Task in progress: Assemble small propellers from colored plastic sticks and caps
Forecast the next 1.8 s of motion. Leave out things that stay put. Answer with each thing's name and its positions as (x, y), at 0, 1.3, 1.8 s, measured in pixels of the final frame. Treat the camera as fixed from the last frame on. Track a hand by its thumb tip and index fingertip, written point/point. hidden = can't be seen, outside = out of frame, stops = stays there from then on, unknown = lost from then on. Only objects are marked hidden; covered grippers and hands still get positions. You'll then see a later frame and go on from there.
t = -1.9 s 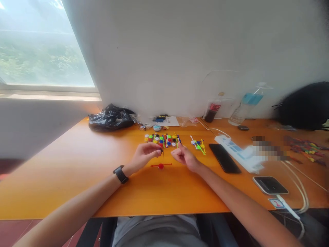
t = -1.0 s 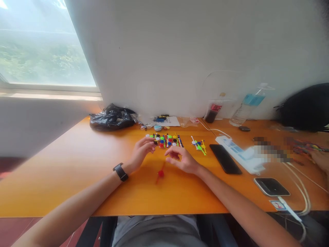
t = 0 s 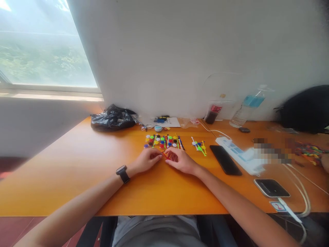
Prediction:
red plastic propeller: (166, 155) hidden (191, 163)
black plastic propeller: (161, 155) (183, 162) (184, 161)
right hand: (166, 161)/(165, 156) (185, 167)/(184, 164) (188, 146)/(191, 139)

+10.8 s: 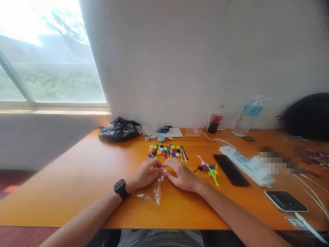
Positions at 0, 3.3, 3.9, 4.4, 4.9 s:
clear plastic bag: (152, 187) (155, 188) (162, 164) (161, 167) (163, 177)
left hand: (161, 170)/(162, 170) (159, 195)/(168, 195) (155, 153)/(154, 160) (148, 150)/(148, 150) (168, 193)/(168, 158)
right hand: (167, 173)/(163, 169) (173, 196)/(163, 183) (172, 156)/(171, 159) (173, 164)/(173, 154) (172, 168)/(170, 158)

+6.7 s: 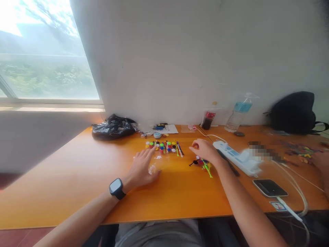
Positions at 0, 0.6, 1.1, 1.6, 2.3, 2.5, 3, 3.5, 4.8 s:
black plastic propeller: (195, 162) (195, 162) (195, 162) hidden hidden hidden hidden (193, 161) (163, 160)
white plastic propeller: (197, 156) (196, 142) (190, 145) (161, 157) (161, 159) hidden hidden hidden hidden
left hand: (159, 170)/(159, 145) (162, 174)/(163, 149) (161, 174)/(162, 149) (162, 175)/(162, 150) (158, 171)/(163, 148) (158, 170)/(163, 148) (155, 168)/(160, 147) (156, 171)/(163, 150) (156, 173)/(164, 152)
right hand: (190, 147)/(193, 148) (195, 135)/(197, 138) (187, 136)/(189, 139) (168, 161)/(165, 157) (167, 160)/(167, 159) (166, 164)/(164, 163) (174, 155)/(172, 154) (189, 161)/(193, 161) (167, 160)/(165, 160)

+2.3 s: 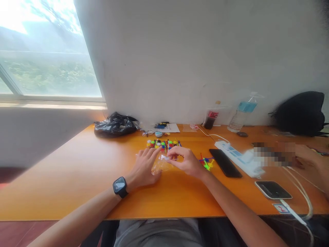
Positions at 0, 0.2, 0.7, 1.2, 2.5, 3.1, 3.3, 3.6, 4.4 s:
red plastic propeller: (202, 162) (202, 162) (202, 162) (202, 162) (202, 162) (202, 162) (202, 162) (202, 162) (168, 156)
black plastic propeller: hidden hidden hidden (195, 161) (164, 159) (156, 167) stops
white plastic propeller: (162, 158) hidden hidden hidden hidden (161, 167) stops
right hand: (168, 159)/(168, 158) (168, 163)/(165, 162) (175, 154)/(173, 154) (190, 160)/(194, 161) (168, 159)/(167, 159) (179, 152)/(175, 152) (196, 149)/(195, 148) (198, 154)/(200, 155) (177, 152)/(176, 153)

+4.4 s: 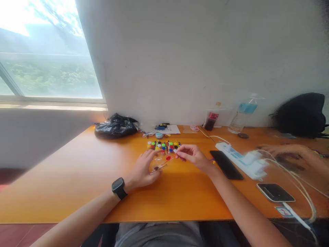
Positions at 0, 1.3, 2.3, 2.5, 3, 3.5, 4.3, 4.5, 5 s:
red plastic propeller: (168, 158) (157, 167) (156, 165) stops
white plastic propeller: (162, 167) (168, 182) (166, 177) (167, 178) (167, 172) stops
blue plastic propeller: hidden hidden (207, 162) (203, 157) (189, 135) (170, 130) (163, 135) (163, 137) (163, 145)
left hand: (159, 170)/(164, 152) (166, 176)/(168, 168) (165, 175)/(164, 165) (164, 176)/(164, 167) (164, 174)/(164, 164) (166, 172)/(165, 163) stops
right hand: (178, 154)/(176, 155) (173, 162)/(166, 159) (211, 164)/(208, 161) (207, 160)/(206, 158) (187, 138)/(186, 133) (168, 127)/(164, 126) (160, 131)/(161, 134) (163, 132)/(161, 133) (164, 137)/(161, 138)

